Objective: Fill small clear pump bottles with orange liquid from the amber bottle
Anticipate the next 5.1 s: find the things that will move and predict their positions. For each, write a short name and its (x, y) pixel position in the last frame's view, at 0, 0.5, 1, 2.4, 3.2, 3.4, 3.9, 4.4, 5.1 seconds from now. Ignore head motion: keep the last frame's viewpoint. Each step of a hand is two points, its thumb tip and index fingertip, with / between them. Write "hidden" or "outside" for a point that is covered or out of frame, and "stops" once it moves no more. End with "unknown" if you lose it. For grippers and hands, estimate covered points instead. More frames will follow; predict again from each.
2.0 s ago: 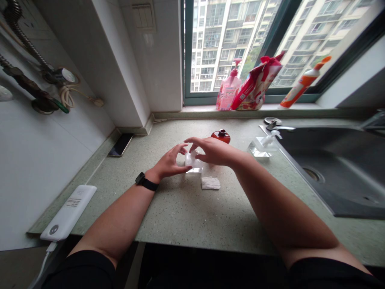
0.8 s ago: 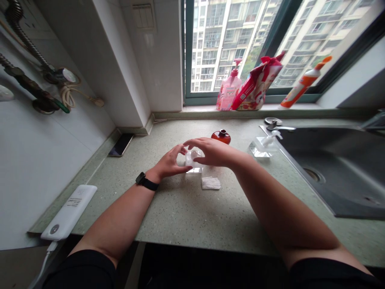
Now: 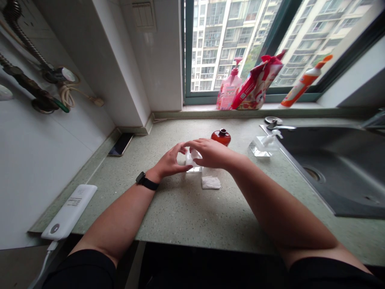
small clear square bottle: (193, 165) (192, 165) (192, 164) (181, 152) (175, 149) stops
white pump head with tube: (192, 155) (190, 154) (191, 152) (178, 146) (171, 141) stops
amber bottle of orange liquid: (221, 138) (221, 138) (221, 138) (221, 138) (221, 138) (220, 146) (223, 148) (219, 145) (219, 146)
small black screw cap: hidden hidden hidden (236, 153) (233, 145) (233, 143) (242, 135) (234, 141) (232, 143)
left hand: (193, 169)/(190, 146) (188, 167)/(187, 144) (191, 166)/(186, 145) (181, 155)/(173, 139) (216, 146)/(203, 124) (224, 152)/(214, 135) (228, 159)/(219, 140) (221, 154)/(217, 137) (218, 154)/(217, 139)
right hand: (194, 161)/(184, 151) (196, 157)/(182, 150) (193, 155)/(188, 152) (234, 157)/(232, 154) (231, 146)/(232, 146) (232, 142)/(234, 145) (245, 138)/(246, 137) (235, 145)/(236, 136) (234, 146)/(230, 142)

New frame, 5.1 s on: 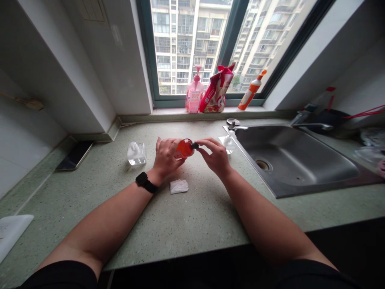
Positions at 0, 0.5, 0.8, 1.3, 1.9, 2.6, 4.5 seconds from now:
small black screw cap: (195, 145) (196, 148) (196, 148) (196, 148) (196, 149) (196, 147) (181, 131)
left hand: (186, 157)/(183, 142) (183, 156)/(186, 142) (183, 156)/(185, 142) (183, 156)/(184, 142) (184, 157)/(185, 143) (186, 158)/(185, 143) (139, 161)/(131, 146)
right hand: (197, 148)/(193, 144) (197, 148)/(198, 142) (197, 152)/(195, 146) (197, 153)/(195, 148) (196, 152)/(195, 148) (195, 149)/(196, 151) (186, 163)/(186, 164)

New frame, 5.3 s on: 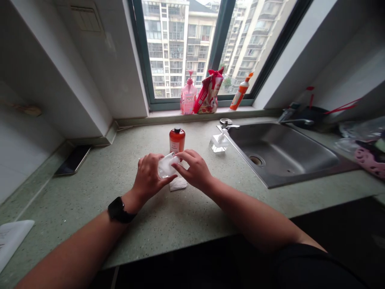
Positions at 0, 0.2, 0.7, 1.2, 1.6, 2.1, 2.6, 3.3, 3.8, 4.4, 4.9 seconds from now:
small clear square bottle: (166, 167) (181, 163) (229, 156) (226, 155) stops
white pump head with tube: (174, 160) (190, 151) (237, 147) (232, 148) stops
amber bottle of orange liquid: (177, 141) (177, 141) (177, 141) (177, 141) (177, 141) (190, 137) (200, 138) stops
small black screw cap: (177, 131) (177, 131) (177, 131) (177, 131) (177, 131) (192, 125) (202, 126) stops
left hand: (175, 176)/(164, 158) (175, 178)/(168, 154) (167, 170)/(166, 159) (166, 169)/(166, 159) (166, 168)/(164, 158) (163, 166)/(162, 157) (163, 166)/(161, 158) (160, 161)/(158, 164) (158, 161)/(151, 173) (158, 163)/(150, 174) (156, 158)/(155, 167)
right hand: (172, 163)/(174, 161) (186, 153)/(188, 154) (230, 148)/(237, 151) (228, 135)/(230, 130) (176, 149)/(188, 129) (185, 143)/(197, 127) (195, 142)/(210, 128) (176, 154)/(183, 164) (174, 157)/(183, 165) (173, 159)/(182, 167) (174, 159)/(175, 154)

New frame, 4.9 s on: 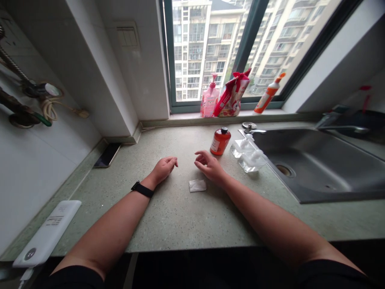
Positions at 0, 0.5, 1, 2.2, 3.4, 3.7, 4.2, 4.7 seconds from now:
amber bottle of orange liquid: (220, 142) (220, 142) (193, 142) (179, 147) (180, 149) (171, 148) (167, 147) (164, 143)
small black screw cap: (224, 130) (214, 131) (204, 132) (186, 143) (188, 145) (203, 138) (208, 148) (212, 152)
left hand: (178, 159)/(176, 167) (178, 163)/(178, 160) (192, 153)/(185, 132) (182, 156)/(178, 142) (183, 159)/(180, 148) (177, 152)/(173, 142) (170, 147)/(161, 139) (168, 143)/(156, 124)
right hand: (195, 161)/(196, 156) (224, 125)/(228, 118) (203, 137)/(201, 134) (185, 148)/(186, 144) (189, 148)/(187, 145) (203, 143)/(199, 138) (209, 152)/(205, 149) (211, 156)/(210, 149)

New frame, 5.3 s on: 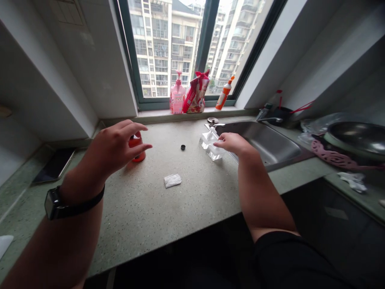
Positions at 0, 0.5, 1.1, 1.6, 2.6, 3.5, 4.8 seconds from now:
small clear square bottle: (215, 152) (188, 154) (159, 161) stops
white pump head with tube: (220, 144) (198, 141) (160, 150) stops
left hand: (150, 145)/(148, 133) (166, 159)/(160, 138) (164, 164)/(156, 158) stops
right hand: (216, 144)/(218, 143) (195, 144)/(198, 143) (158, 155)/(161, 153) (161, 155)/(157, 153) (161, 159)/(156, 139) (164, 156)/(158, 138) (165, 155)/(162, 147)

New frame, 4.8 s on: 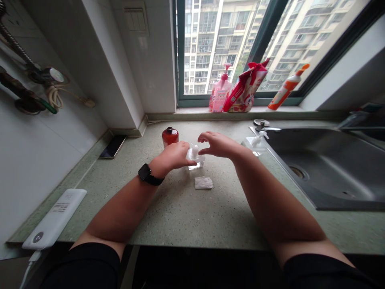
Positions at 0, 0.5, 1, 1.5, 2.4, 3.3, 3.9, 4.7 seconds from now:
white pump head with tube: (194, 150) (196, 148) (199, 142) (202, 138) (212, 139) (218, 148) (232, 151) (231, 155)
right hand: (199, 155)/(197, 145) (194, 154)/(194, 150) (197, 150)/(199, 146) (199, 145)/(202, 142) (209, 147)/(210, 142) (218, 154)/(217, 151) (232, 157)/(235, 156) (233, 162)/(235, 161)

